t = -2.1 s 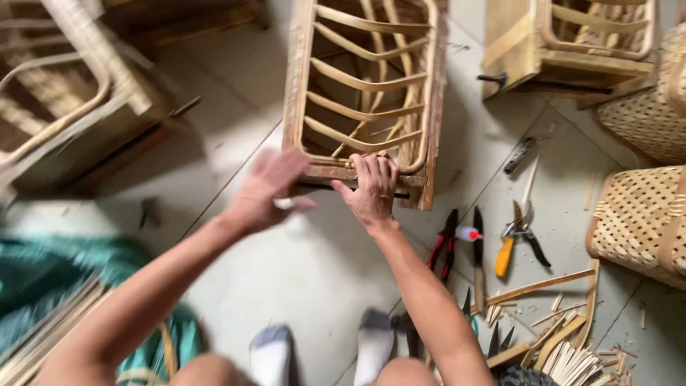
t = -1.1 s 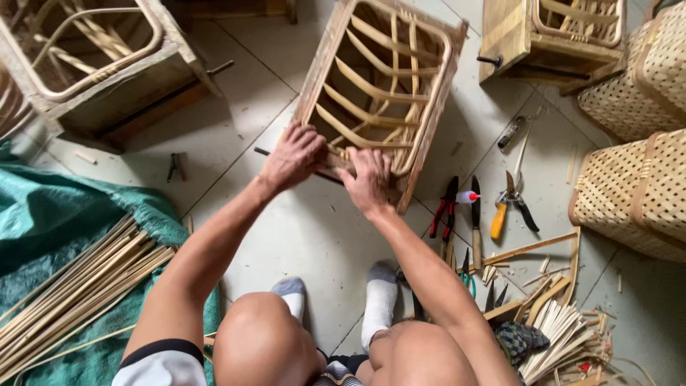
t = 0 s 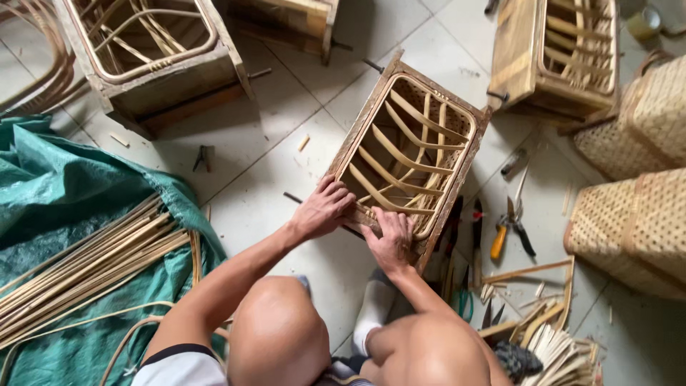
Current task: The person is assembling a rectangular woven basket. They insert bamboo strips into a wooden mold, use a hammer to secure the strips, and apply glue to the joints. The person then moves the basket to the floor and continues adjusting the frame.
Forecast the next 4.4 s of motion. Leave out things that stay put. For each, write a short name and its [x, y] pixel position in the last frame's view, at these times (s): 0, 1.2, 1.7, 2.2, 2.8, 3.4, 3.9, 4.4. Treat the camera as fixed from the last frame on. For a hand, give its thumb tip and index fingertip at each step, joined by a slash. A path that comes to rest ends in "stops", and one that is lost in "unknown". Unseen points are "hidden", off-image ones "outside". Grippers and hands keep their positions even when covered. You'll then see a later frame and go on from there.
reddish-brown wooden mold with woven basket: [407, 159] [418, 99] [423, 94] [416, 101] [412, 125] [431, 37] [445, 27] [445, 27]
yellowish wooden mold with woven basket: [281, 24] [281, 24] [281, 24] outside outside outside outside outside
left hand: [348, 217]/[353, 196] [290, 60]/[269, 23] [255, 3]/[234, 4] outside outside outside outside [301, 9]/outside
right hand: [362, 229]/[373, 209] [380, 180]/[397, 158] [382, 175]/[396, 153] [379, 177]/[393, 154] [388, 197]/[393, 185] [430, 88]/[431, 69] [363, 95]/[376, 84] [351, 110]/[364, 98]

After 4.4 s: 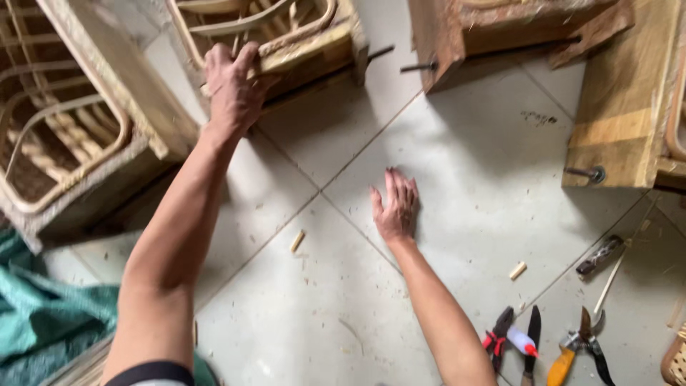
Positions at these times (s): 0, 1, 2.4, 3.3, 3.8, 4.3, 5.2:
yellowish wooden mold with woven basket: [268, 38] [277, 74] [310, 267] [344, 293] [337, 328] [341, 297] [338, 308]
bunch of short curved bamboo strips: [247, 16] [247, 16] [247, 16] [247, 16] [356, 269] [359, 256] [381, 308]
left hand: [279, 80]/[257, 54] [307, 131]/[282, 100] [335, 349]/[321, 330] outside [291, 346]/[250, 309] [298, 314]/[250, 287] [231, 326]/[250, 286]
right hand: [373, 191]/[388, 172] [383, 83]/[392, 78] [437, 328]/[449, 323] outside/[342, 347] [287, 274]/[307, 247] [291, 269]/[311, 269] [295, 327]/[312, 321]

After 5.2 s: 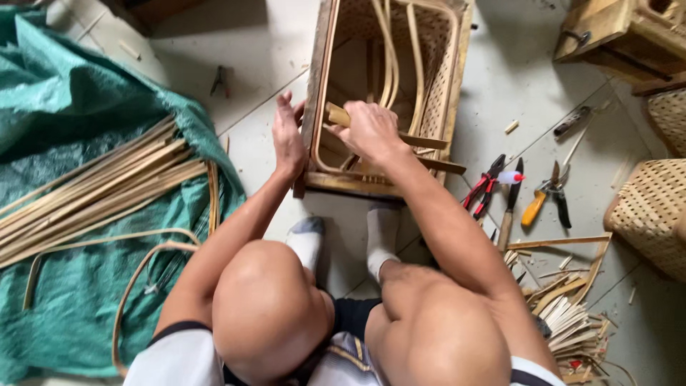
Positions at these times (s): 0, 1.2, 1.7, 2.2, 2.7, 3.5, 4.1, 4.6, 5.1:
bunch of short curved bamboo strips: [399, 137] [471, 266] [471, 266] [471, 266] [471, 266] [471, 266] [471, 266] hidden hidden
bunch of long bowed bamboo strips: [397, 62] [397, 62] [407, 67] [417, 56] [414, 37] [464, 63] [489, 167] stops
pair of flat bamboo strips: [373, 73] [373, 73] [373, 73] [373, 73] [373, 73] [373, 73] [373, 73] [371, 112] [376, 88]
left hand: [278, 100]/[287, 90] [350, 27]/outside [339, 27]/outside [341, 28]/outside [342, 26]/outside [351, 23]/outside [350, 33]/outside [349, 31]/outside [365, 19]/outside
right hand: [330, 122]/[342, 126] [496, 174]/[510, 157] outside/[425, 9] [395, 29]/[405, 23] [393, 33]/[386, 8] [463, 10]/[467, 4] [461, 120]/[459, 106] [371, 74]/[374, 72] [379, 66]/[384, 40]

